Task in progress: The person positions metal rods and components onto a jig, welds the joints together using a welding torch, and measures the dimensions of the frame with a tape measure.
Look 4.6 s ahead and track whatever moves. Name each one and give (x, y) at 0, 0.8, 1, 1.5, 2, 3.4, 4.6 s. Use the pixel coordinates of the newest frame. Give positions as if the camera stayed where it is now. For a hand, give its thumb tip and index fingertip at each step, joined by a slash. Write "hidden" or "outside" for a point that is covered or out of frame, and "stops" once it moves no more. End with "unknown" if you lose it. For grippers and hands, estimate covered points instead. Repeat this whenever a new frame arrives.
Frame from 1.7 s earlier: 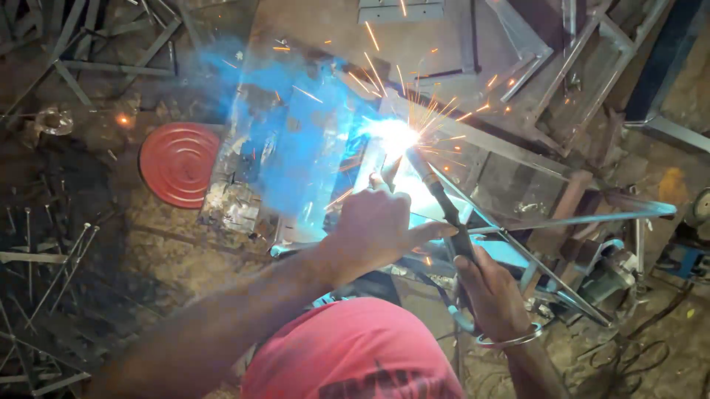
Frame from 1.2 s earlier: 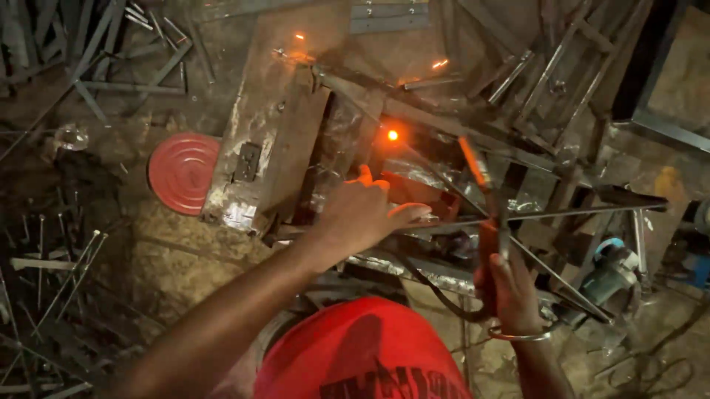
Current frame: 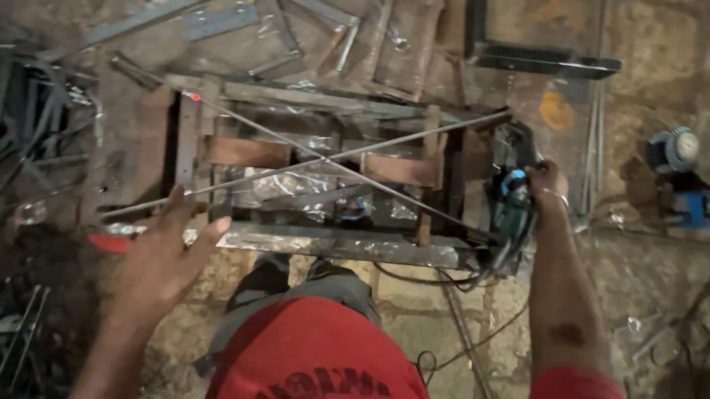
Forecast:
welding torch: (529, 161) (469, 97) (469, 97) hidden hidden hidden hidden
blue tape measure: (353, 206) (353, 206) (276, 187) outside outside (71, 273) (100, 289)
left hand: (224, 224)/(202, 203) (241, 241)/(234, 237) (220, 244)/(216, 240) (200, 210)/(190, 179) (150, 242)/(150, 221) (133, 273)/(145, 276) (129, 273)/(154, 282)
right hand: (528, 168)/(542, 165) (325, 187)/(316, 166) (333, 186)/(323, 168) (220, 186)/(219, 177) (186, 214)/(197, 213) (229, 14)/(239, 10) (245, 16)/(252, 15)

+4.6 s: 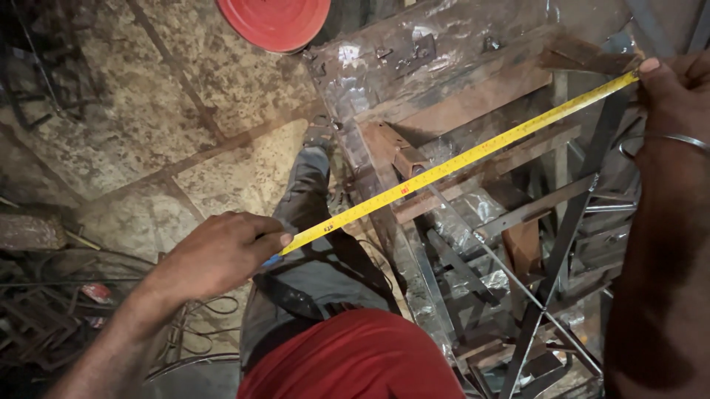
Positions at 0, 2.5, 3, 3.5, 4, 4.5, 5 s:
blue tape measure: (266, 258) (305, 238) (309, 236) (326, 238) (437, 286) (407, 287) (446, 225)
left hand: (288, 235)/(282, 233) (359, 202)/(341, 230) (362, 198)/(345, 224) (363, 207)/(342, 226) (446, 255)/(422, 194) (420, 366)/(425, 279) (414, 361)/(440, 303)

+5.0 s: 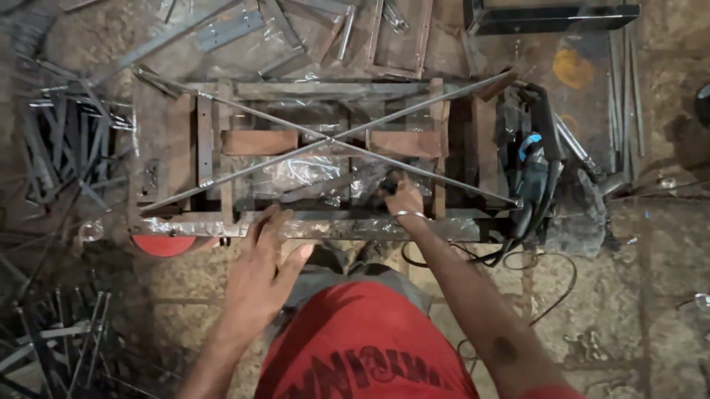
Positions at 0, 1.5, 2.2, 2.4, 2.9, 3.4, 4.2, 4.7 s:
blue tape measure: (388, 186) (414, 191) stops
left hand: (306, 251)/(287, 213) (325, 241)/(302, 202) (371, 282)/(341, 252) (377, 277)/(348, 251) (367, 265)/(343, 239) (342, 267)/(326, 237) (260, 21)/(253, 19) (250, 27)/(245, 26)
right hand: (382, 191)/(397, 172) (511, 237)/(514, 234) (536, 160)/(548, 152) (531, 161)/(545, 150) (506, 221)/(515, 207) (432, 267)/(437, 251) (423, 259)/(429, 244) (422, 285)/(432, 272)

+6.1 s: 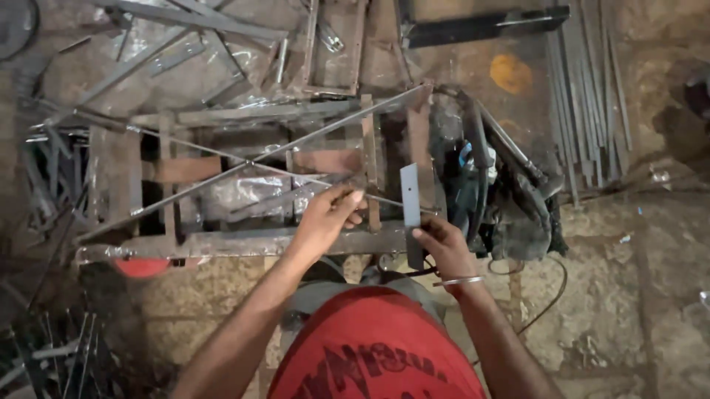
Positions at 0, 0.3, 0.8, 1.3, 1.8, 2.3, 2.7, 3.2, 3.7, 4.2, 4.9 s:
flat metal plate with holes: (412, 215) (402, 200) (392, 166) (389, 159) (383, 160) stops
left hand: (359, 196)/(363, 194) (377, 214)/(378, 214) (355, 156)/(358, 155) (376, 139)/(377, 147) (378, 140)/(380, 149) (375, 139)/(377, 150) (374, 139)/(377, 152) (376, 137)/(374, 152) (375, 135)/(375, 145) (376, 134)/(375, 138) (376, 135)/(377, 144)
right hand: (414, 232)/(412, 228) (409, 223)/(404, 213) (393, 181)/(395, 171) (395, 182)/(397, 171) (391, 184)/(391, 173) (388, 211)/(396, 206) (385, 211)/(395, 206) (386, 208)/(397, 204) (385, 206)/(394, 205) stops

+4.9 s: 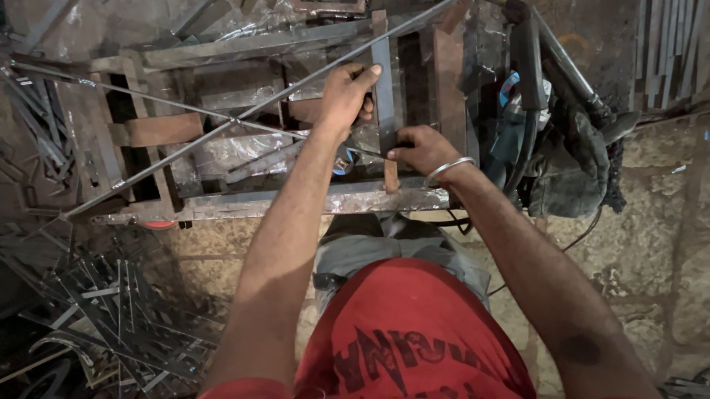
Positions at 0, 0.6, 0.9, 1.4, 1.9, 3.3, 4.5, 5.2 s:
flat metal plate with holes: (384, 96) (386, 98) (386, 98) (388, 100) (392, 95) (397, 90) (402, 104) (400, 104)
left hand: (379, 66)/(380, 78) (382, 67)/(381, 80) (383, 70)/(381, 83) (385, 71)/(384, 75) (406, 95)/(370, 85) (406, 92)/(380, 81) (410, 100)/(384, 86) (406, 102)/(381, 92)
right hand: (390, 155)/(396, 152) (392, 155)/(396, 150) (393, 156)/(399, 154) (389, 124)/(389, 126) (392, 126)/(391, 120) (406, 130)/(402, 125) (397, 43)/(402, 47) (394, 44)/(399, 49)

